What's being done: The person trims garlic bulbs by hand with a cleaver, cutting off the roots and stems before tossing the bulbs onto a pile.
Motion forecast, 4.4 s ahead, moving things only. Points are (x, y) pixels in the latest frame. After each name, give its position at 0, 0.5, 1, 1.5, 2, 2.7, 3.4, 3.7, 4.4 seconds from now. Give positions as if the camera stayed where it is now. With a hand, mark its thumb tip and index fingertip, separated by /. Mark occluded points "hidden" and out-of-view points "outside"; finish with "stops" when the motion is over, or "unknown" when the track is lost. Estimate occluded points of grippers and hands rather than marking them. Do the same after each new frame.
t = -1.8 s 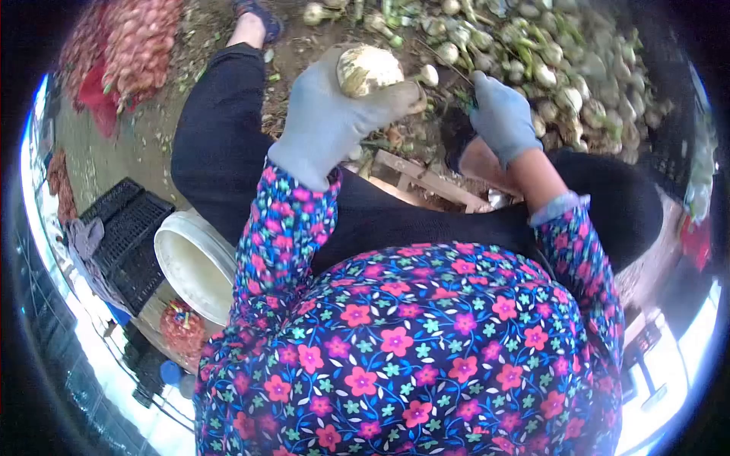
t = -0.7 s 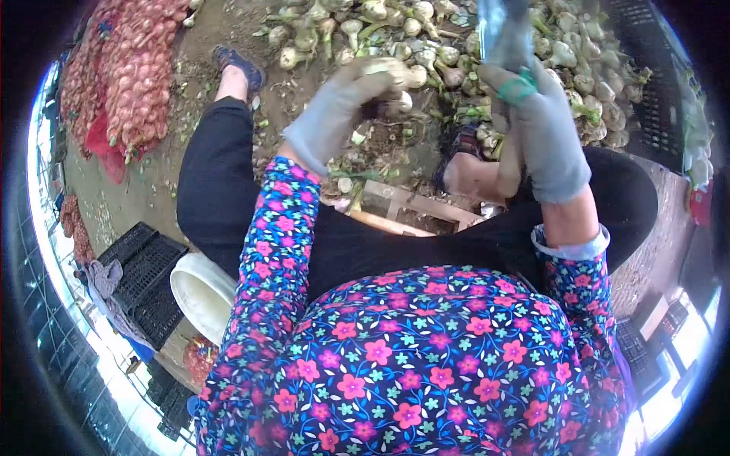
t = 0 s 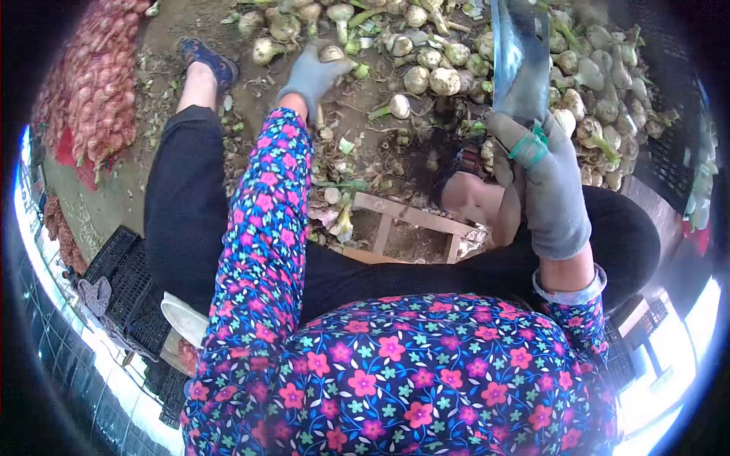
steel cleaver: (521, 63) (565, 114) (579, 121) (608, 145) (601, 128) (632, 147) (510, 84) (451, 55) (440, 93)
round tan garlic bulb: (332, 55) (247, 79) (394, 156) (418, 234) (380, 201) hidden hidden hidden hidden
garlic bulb with green stem: (266, 50) (266, 50) (266, 50) (266, 50) (266, 50) (266, 50) (266, 50) (265, 47) (335, 133)
left hand: (342, 65)/(334, 48) (203, 96)/(268, 52) (344, 135)/(429, 145) (384, 222)/(443, 217) (338, 190)/(406, 183) unknown
right hand: (499, 121)/(496, 118) (523, 183)/(518, 165) (552, 174)/(541, 142) (568, 192)/(559, 175) (563, 177)/(554, 156) (591, 199)/(580, 184) (491, 145)/(486, 140) (438, 107)/(444, 111) (461, 153)/(470, 130)

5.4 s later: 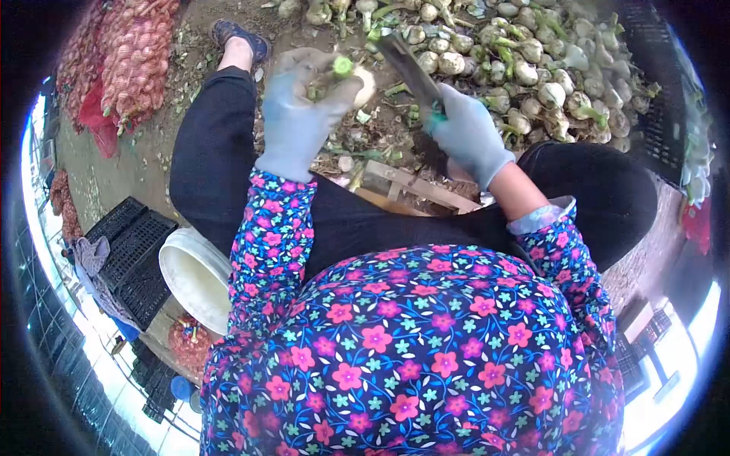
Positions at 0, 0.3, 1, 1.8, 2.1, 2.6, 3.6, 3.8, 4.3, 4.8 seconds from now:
steel cleaver: (409, 71) (423, 51) (364, 113) (491, 74) (531, 22) (495, 26) (376, 95) (385, 101) (433, 46) (458, 77)
garlic bulb with green stem: (356, 84) (411, 80) (378, 94) (392, 86) (474, 31) hidden hidden hidden hidden hidden
garlic bulb with pale stem: hidden hidden hidden hidden hidden (353, 3) (395, 77) (396, 78) (342, 75) (387, 51)
left hand: (350, 79)/(338, 58) (381, 94)/(381, 81) (390, 138)/(375, 89) (422, 106)/(401, 87) (436, 45)/(417, 38) (377, 14)/(351, 2) (401, 118)/(404, 91) (408, 120)/(402, 87) (373, 95)/(348, 65) (427, 66)/(411, 40)
right hand: (428, 112)/(435, 98) (426, 104)/(434, 91) (425, 137)/(423, 120) (489, 94)/(493, 68) (516, 60)/(526, 57) (482, 65)/(487, 51) (440, 113)/(438, 98) (439, 106)/(437, 91) (445, 96)/(453, 81) (460, 115)/(472, 110)

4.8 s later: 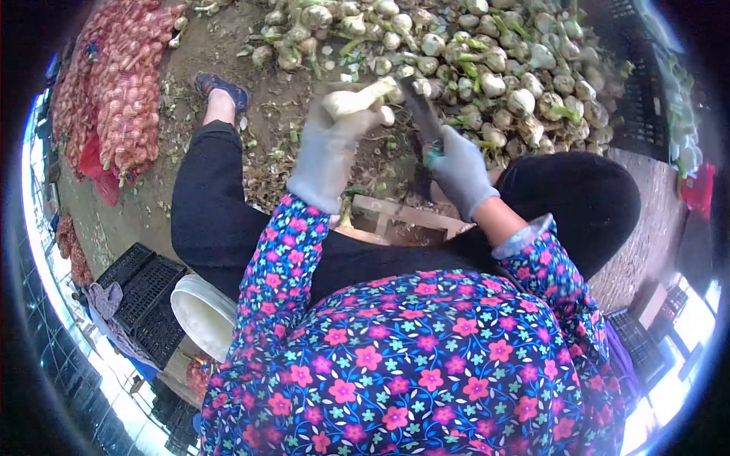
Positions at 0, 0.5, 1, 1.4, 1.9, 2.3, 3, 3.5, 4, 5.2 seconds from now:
steel cleaver: (420, 109) (441, 62) (428, 73) (378, 97) (375, 109) (383, 92) (349, 149) (427, 63) (439, 54) (380, 114)
garlic bulb with pale stem: (344, 104) (389, 54) stops
garlic bulb with green stem: hidden (283, 53) (280, 69) (347, 101) (291, 114) (378, 128) (351, 127) (370, 139) (412, 171) (412, 171)
garlic bulb with green stem: hidden hidden hidden hidden hidden hidden hidden hidden (325, 14) (317, 134)
left hand: (380, 114)/(365, 88) (297, 53)/(270, 54) (255, 56)/(263, 61) (346, 109)/(334, 103) (294, 112)/(276, 96) (360, 150)/(359, 115) (374, 167)/(371, 144) (383, 158)/(357, 141) (369, 31)/(335, 25) (313, 131)/(299, 119)
right hand: (426, 146)/(438, 138) (429, 102)/(433, 107) (411, 117)/(418, 123) (399, 123)/(399, 107) (392, 148)/(398, 132) (406, 138)/(411, 119) (396, 157)/(391, 142) (438, 110)/(447, 98) (434, 94)/(439, 85) (396, 149)/(401, 136)

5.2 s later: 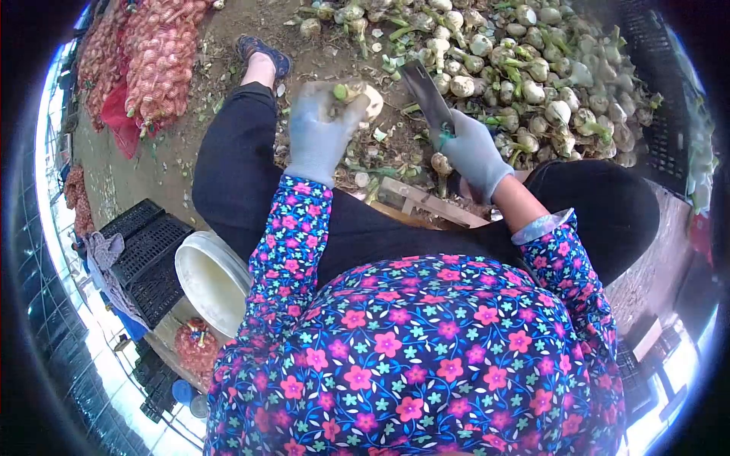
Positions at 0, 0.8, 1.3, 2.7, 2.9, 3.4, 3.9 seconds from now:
steel cleaver: (427, 96) (374, 128) (456, 116) (524, 38) (469, 51) (365, 127) (407, 89)
garlic bulb with green stem: (363, 103) (384, 109) (373, 132) hidden hidden hidden hidden
garlic bulb with long green stem: hidden hidden hidden (382, 14) (372, 24) (378, 104) (346, 120)
left hand: (360, 98)/(346, 85) (397, 144)/(408, 131) (398, 153)/(387, 122) (381, 23)/(383, 16) (361, 26)/(388, 21) (383, 140)/(378, 107) (364, 139)/(348, 100)
right hand: (437, 133)/(443, 121) (430, 149)/(429, 138) (467, 123)/(462, 107) (507, 72)/(507, 75) (483, 96)/(487, 83) (427, 136)/(423, 120) (439, 121)/(439, 102)

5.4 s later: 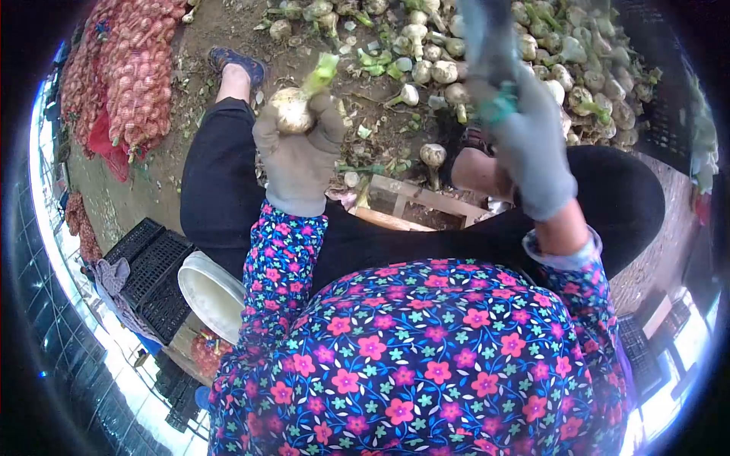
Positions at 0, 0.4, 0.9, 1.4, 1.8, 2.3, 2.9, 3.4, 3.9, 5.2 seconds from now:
steel cleaver: (490, 40) (657, 68) (634, 50) (616, 38) (620, 45) (582, 40) (488, 53) (343, 112) (344, 112) (375, 104)
garlic bulb with long green stem: (292, 109) (444, 62) hidden hidden hidden hidden hidden hidden hidden hidden
large white garlic bulb: hidden hidden hidden hidden hidden (338, 18) (312, 63) (365, 122) (358, 125) (384, 114)
left hand: (264, 108)/(301, 84) (420, 56)/(420, 56) (429, 18)/outside (433, 7)/(447, 5) (393, 27)/(404, 17) (348, 37)/(332, 30) (274, 53)/(312, 39) (376, 139)/(352, 139) (370, 136)/(354, 126) (410, 143)/(402, 100)
right hand: (477, 86)/(478, 69) (633, 97)/(622, 96) (608, 88)/(603, 86) (592, 77)/(583, 76) (596, 86)/(590, 86) (564, 87)/(563, 95) (490, 105)/(498, 89) (410, 132)/(405, 114) (407, 124)/(402, 110) (431, 132)/(428, 117)

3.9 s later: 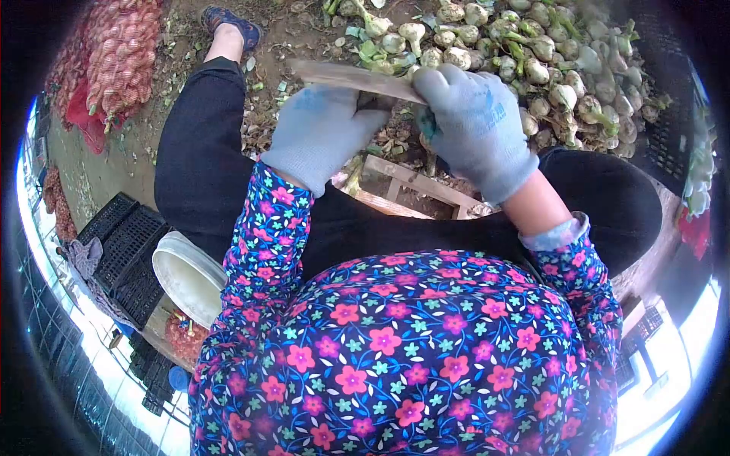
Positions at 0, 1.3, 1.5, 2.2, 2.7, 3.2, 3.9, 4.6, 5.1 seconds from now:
steel cleaver: (358, 80) (400, 75) (378, 115) (528, 38) (549, 24) (515, 63) (415, 96) (451, 76) (542, 28)
large white garlic bulb: (367, 99) (399, 91) (394, 84) (431, 83) (499, 70) (499, 70) (499, 70) (499, 70) hidden
garlic bulb with long green stem: hidden hidden hidden hidden (376, 14) (403, 5) (421, 66) (371, 33) (464, 59)
left hand: (385, 112)/(363, 100) (431, 127)/(423, 77) (411, 129)/(402, 75) (472, 120)/(441, 74) (374, 37)/(383, 15) (426, 27)/(393, 10) (428, 121)/(435, 75) (389, 57)/(391, 5) (405, 43)/(396, 41)
right hand: (432, 104)/(429, 87) (460, 117)/(461, 99) (445, 127)/(446, 114) (527, 68)/(538, 59) (537, 59)/(545, 55) (515, 83)/(521, 69) (478, 96)/(477, 81) (457, 116)/(465, 101) (521, 76)/(517, 76)

